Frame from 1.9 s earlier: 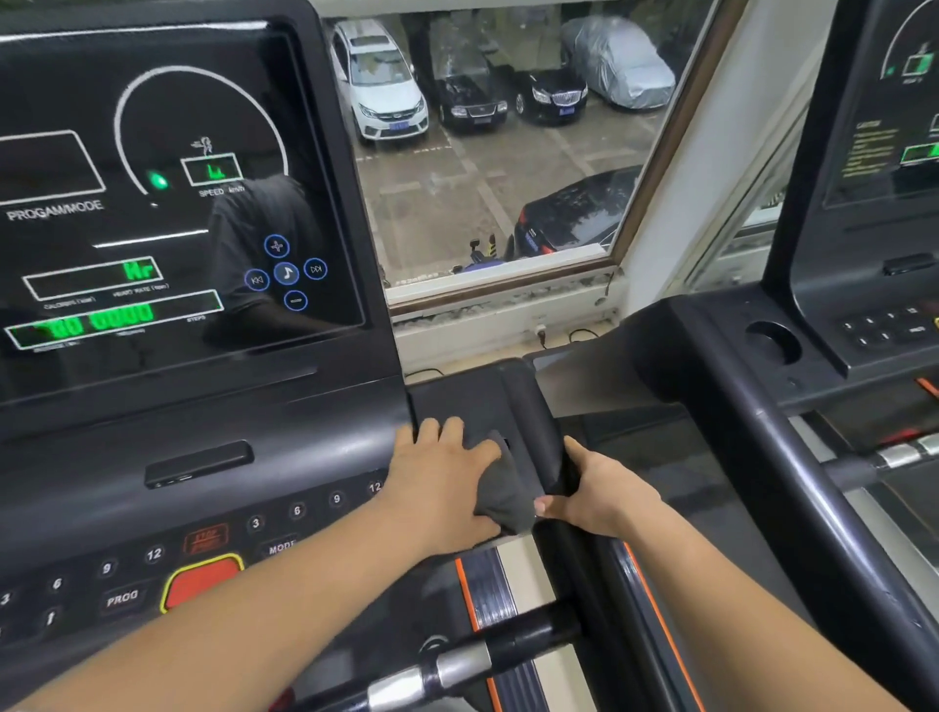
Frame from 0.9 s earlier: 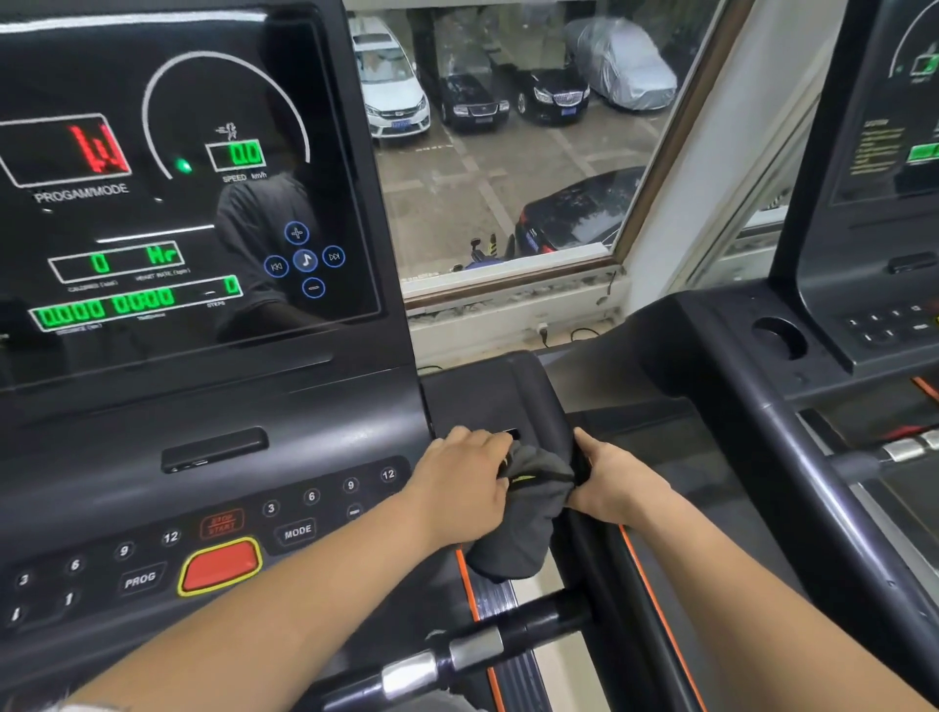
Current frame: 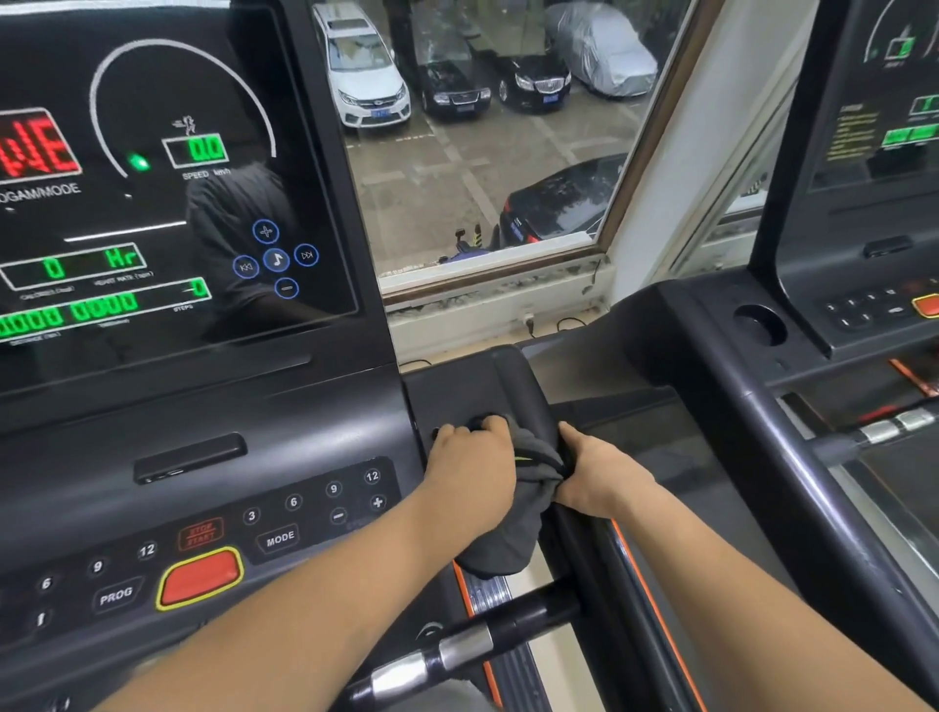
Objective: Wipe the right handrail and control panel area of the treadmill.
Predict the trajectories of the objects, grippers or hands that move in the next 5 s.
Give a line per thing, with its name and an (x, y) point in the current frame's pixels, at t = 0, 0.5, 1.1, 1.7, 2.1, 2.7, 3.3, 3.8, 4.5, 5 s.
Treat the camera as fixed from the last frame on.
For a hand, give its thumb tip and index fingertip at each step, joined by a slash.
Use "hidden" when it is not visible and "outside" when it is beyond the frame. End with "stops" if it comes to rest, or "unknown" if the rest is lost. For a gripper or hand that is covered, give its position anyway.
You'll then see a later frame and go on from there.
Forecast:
gray and green cleaning cloth: (521, 502) (497, 491) (512, 519) (480, 526) (507, 507) (491, 511) (481, 535) (491, 538) (503, 535) (490, 538)
left hand: (489, 463)/(488, 426) (487, 391)/(464, 410) (500, 442)/(466, 489) (421, 470)/(432, 405) (491, 502)/(479, 478) (475, 482)/(500, 434) (483, 462)/(498, 420) (484, 466)/(495, 435) (470, 474)/(477, 428) (493, 465)/(494, 440)
right hand: (545, 490)/(553, 424) (492, 520)/(495, 485) (519, 428)/(476, 431) (542, 460)/(564, 494) (517, 462)/(505, 449) (529, 491)/(555, 425) (535, 490)/(555, 427) (552, 502)/(558, 433) (554, 507)/(557, 431) (555, 502)/(554, 426)

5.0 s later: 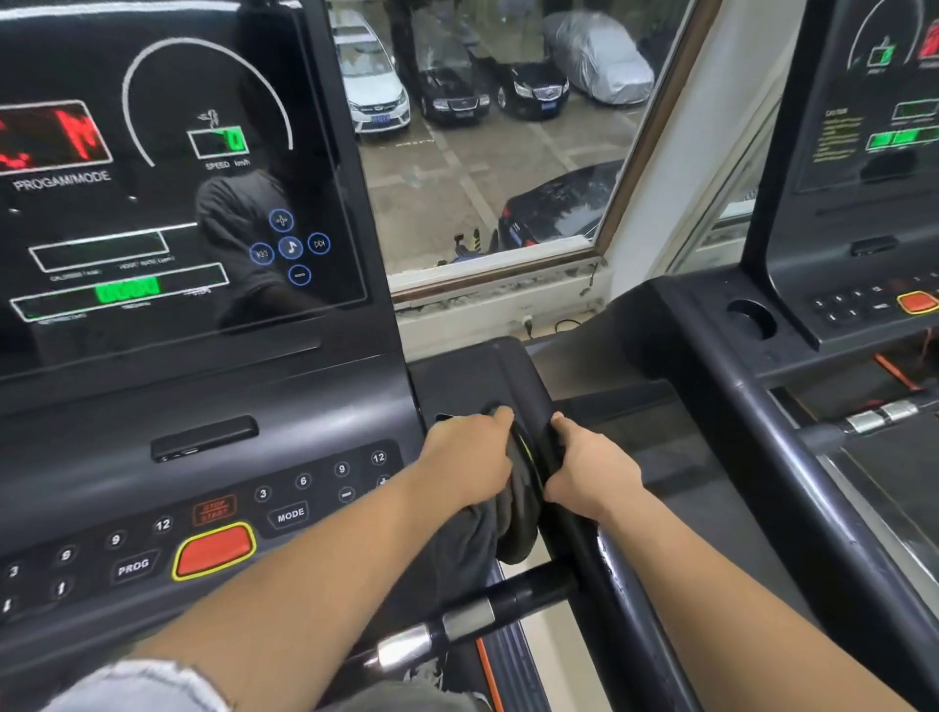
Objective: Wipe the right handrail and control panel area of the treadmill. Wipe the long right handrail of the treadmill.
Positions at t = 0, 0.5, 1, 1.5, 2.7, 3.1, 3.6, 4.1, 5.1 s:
gray and green cleaning cloth: (491, 517) (507, 485) (525, 440) (571, 508) (631, 558) (596, 528) (648, 606) (659, 699) outside
left hand: (494, 447)/(495, 424) (510, 392)/(521, 395) (553, 395)/(538, 374) (593, 456)/(575, 455) (632, 575)/(632, 555) (600, 498)/(590, 480) (664, 659)/(627, 591) (710, 661)/(669, 648) outside
right hand: (554, 483)/(552, 412) (540, 496)/(552, 420) (553, 507)/(594, 460) (616, 643)/(658, 590) (636, 688)/(671, 646) (602, 613)/(632, 589) outside/(712, 680) outside outside

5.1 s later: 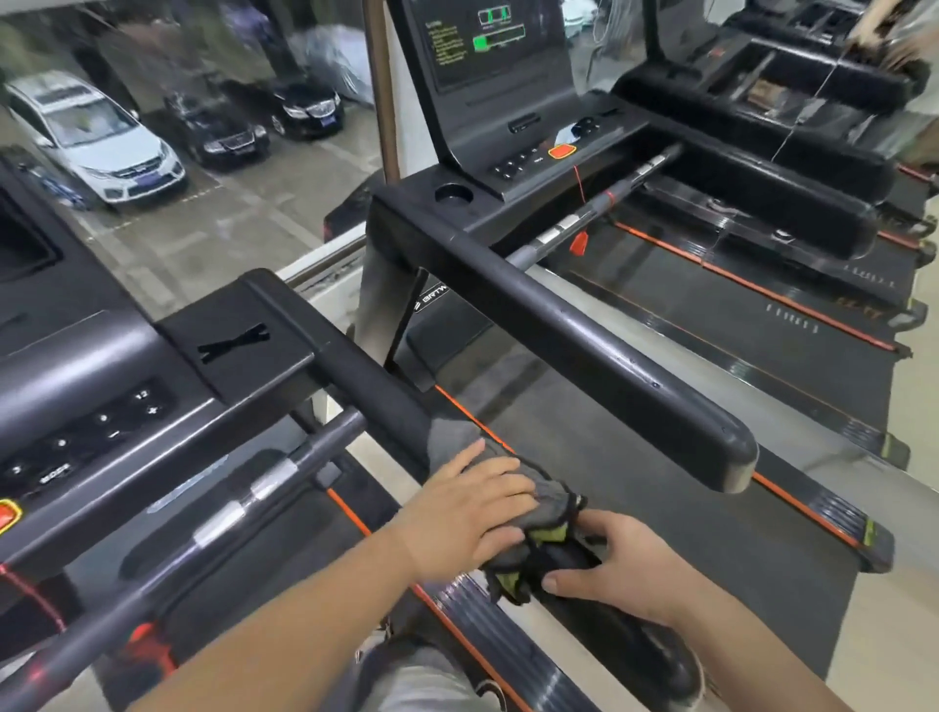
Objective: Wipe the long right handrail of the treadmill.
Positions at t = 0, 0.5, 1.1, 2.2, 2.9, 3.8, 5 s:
gray and green cleaning cloth: (521, 502) (397, 403) (402, 431) (430, 436) (556, 558) (560, 594) (480, 522)
left hand: (514, 525)/(520, 504) (412, 373)/(405, 386) (407, 418)/(431, 405) (344, 418)/(364, 405) (456, 537)/(479, 520) (497, 569)/(514, 568) (432, 578)/(444, 580)
right hand: (543, 586)/(557, 542) (472, 507)/(496, 455) (410, 388)/(420, 366) (399, 425)/(442, 409) (535, 558)/(568, 521) (558, 508)/(562, 549) (453, 447)/(480, 458)

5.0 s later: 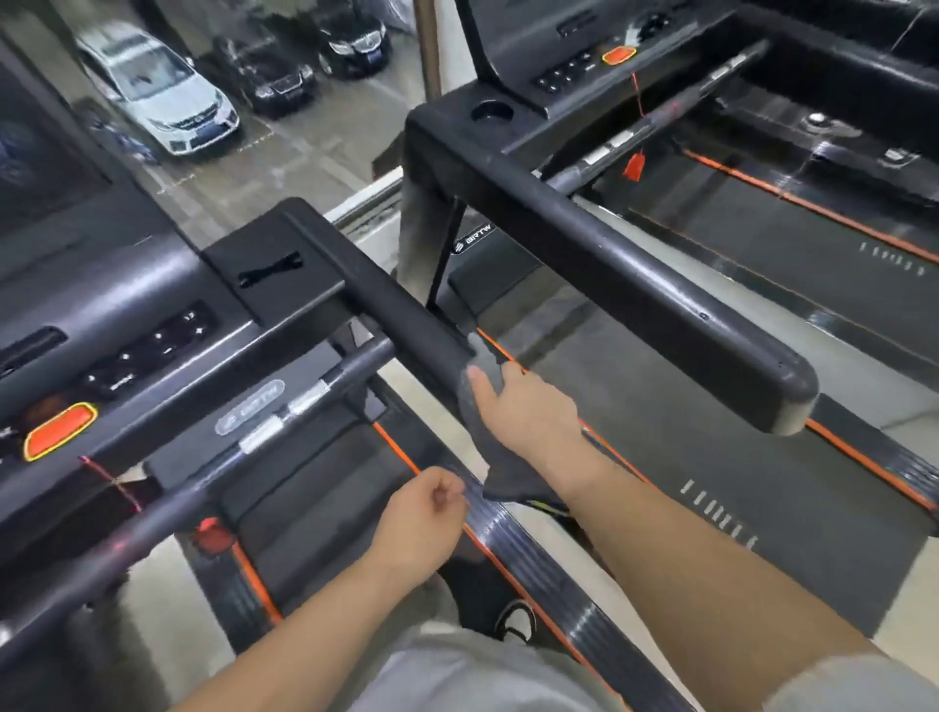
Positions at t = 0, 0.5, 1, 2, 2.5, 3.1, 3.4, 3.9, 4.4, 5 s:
gray and green cleaning cloth: (503, 448) (684, 604) (655, 545) (448, 377) (458, 374) (519, 430) (596, 509) (538, 450) (523, 444) (602, 506)
left hand: (454, 496)/(465, 498) (564, 506)/(574, 502) (497, 519)/(509, 516) (392, 452)/(385, 416) (486, 349)/(423, 386) (490, 395)/(471, 431) (543, 430)/(523, 484) (518, 403)/(483, 449) (482, 364)/(449, 411) (637, 458)/(598, 451)
right hand: (477, 373)/(507, 387) (657, 503)/(635, 525) (598, 555)/(603, 486) (436, 411)/(430, 346) (517, 342)/(520, 363) (632, 421)/(643, 463) (650, 450)/(666, 495) (708, 478)/(699, 518) (645, 445)/(653, 492) (731, 460)/(715, 504)

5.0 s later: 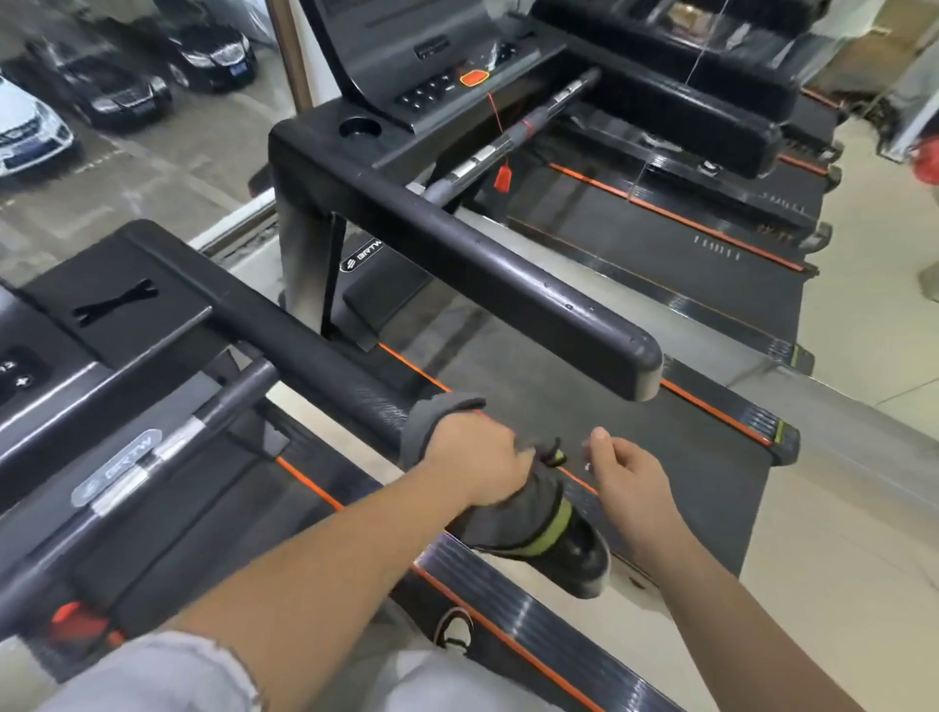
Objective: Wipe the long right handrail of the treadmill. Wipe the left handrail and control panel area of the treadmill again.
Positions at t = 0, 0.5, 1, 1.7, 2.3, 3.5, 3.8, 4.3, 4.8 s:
gray and green cleaning cloth: (502, 492) (553, 522) (548, 506) (903, 589) (797, 342) (675, 153) (613, 113) (582, 150) (574, 251)
left hand: (526, 441)/(494, 441) (560, 562)/(568, 535) (566, 516)/(549, 516) (879, 496)/(883, 512) (793, 294)/(788, 313) (657, 116)/(664, 135) (592, 87)/(592, 116) (536, 109)/(532, 135) (564, 254)/(549, 273)
right hand: (600, 428)/(594, 469) (623, 454)/(623, 505) (661, 477)/(633, 510) outside/(890, 539) (809, 312)/(826, 326) (663, 129)/(656, 152) (603, 93)/(624, 91) (564, 142)/(542, 145) (577, 227)/(541, 236)

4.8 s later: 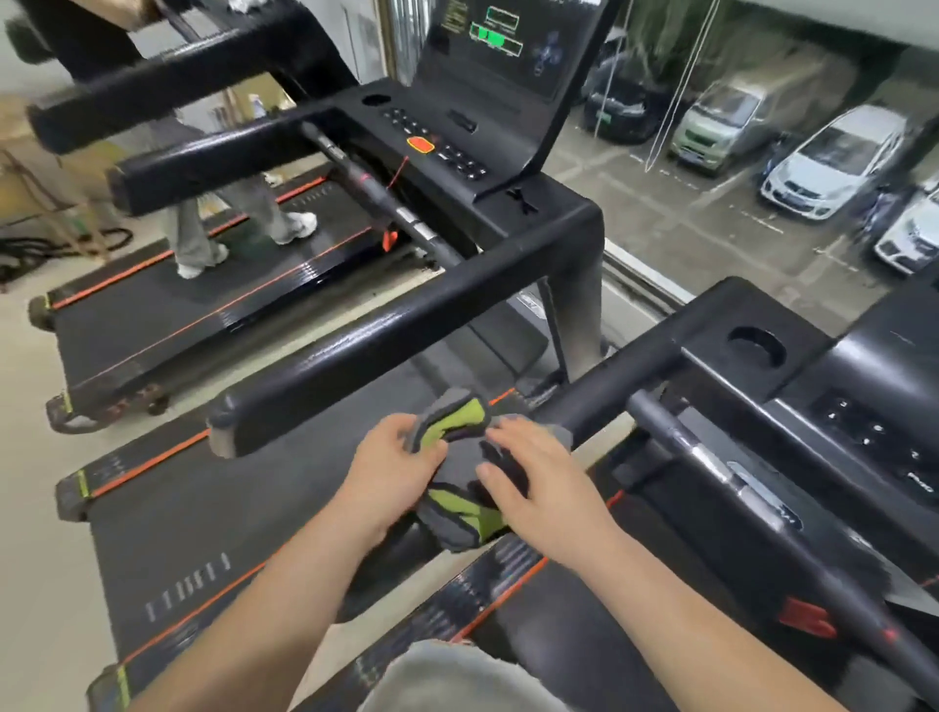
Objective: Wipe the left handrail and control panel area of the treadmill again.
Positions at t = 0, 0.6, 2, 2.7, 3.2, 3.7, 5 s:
gray and green cleaning cloth: (462, 470) (478, 470) (755, 324) (774, 338) (770, 350) (774, 339) (766, 361)
left hand: (449, 440)/(440, 427) (496, 464)/(479, 414) (769, 364)/(753, 358) (813, 347)/(783, 356) (771, 365)/(752, 354) (808, 362)/(777, 359) (790, 319)/(756, 339)
right hand: (483, 469)/(489, 431) (512, 453)/(477, 430) (778, 406)/(839, 345) (789, 404)/(827, 348) (781, 402)/(844, 342) (783, 401)/(843, 341) (793, 392)/(888, 323)

